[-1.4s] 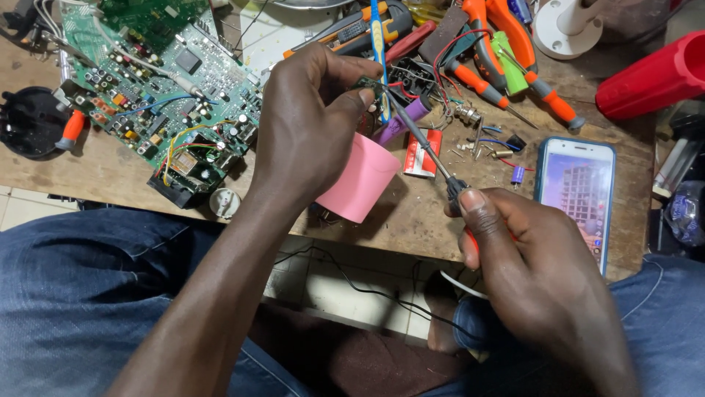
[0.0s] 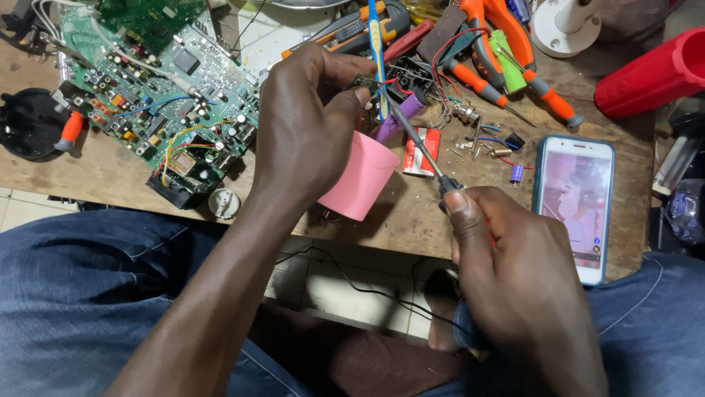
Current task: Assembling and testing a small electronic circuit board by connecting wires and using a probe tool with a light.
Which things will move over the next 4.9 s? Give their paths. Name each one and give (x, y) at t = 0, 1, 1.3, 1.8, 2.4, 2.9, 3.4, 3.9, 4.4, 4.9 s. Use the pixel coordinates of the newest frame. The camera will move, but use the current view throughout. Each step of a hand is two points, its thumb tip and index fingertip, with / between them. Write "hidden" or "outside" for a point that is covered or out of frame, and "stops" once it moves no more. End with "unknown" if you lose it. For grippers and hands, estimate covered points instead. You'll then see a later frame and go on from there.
soldering iron with orange handle: (448, 186) (448, 187) (449, 186) (450, 184) (450, 183) (454, 184) (457, 180) (460, 180) (456, 185) (463, 183)
right hand: (457, 199)/(455, 227) (459, 196)/(461, 254) (458, 197)/(465, 251) (459, 195)/(465, 255) (458, 196)/(462, 245) (464, 196)/(467, 240) (467, 198)/(466, 205) (468, 198)/(470, 200) (470, 195)/(472, 244) (472, 197)/(465, 218)

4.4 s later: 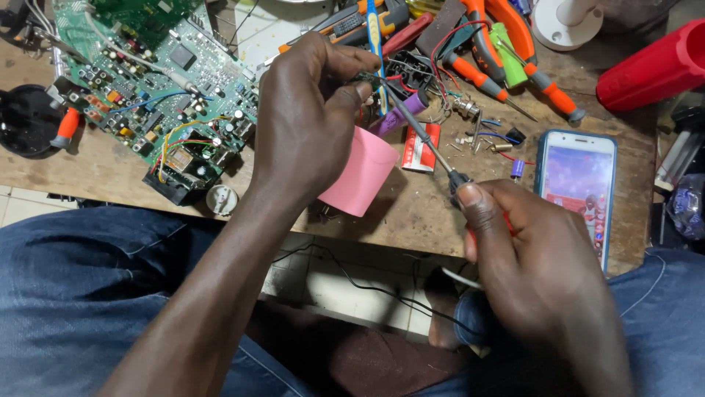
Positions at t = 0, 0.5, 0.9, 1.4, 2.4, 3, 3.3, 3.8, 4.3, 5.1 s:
right hand: (471, 191)/(473, 240) (473, 192)/(466, 214) (473, 191)/(473, 235) (473, 190)/(480, 252) (467, 195)/(468, 199) (472, 190)/(477, 244) (473, 192)/(473, 216) (469, 192)/(467, 227) (465, 188)/(468, 244) (460, 194)/(471, 242)

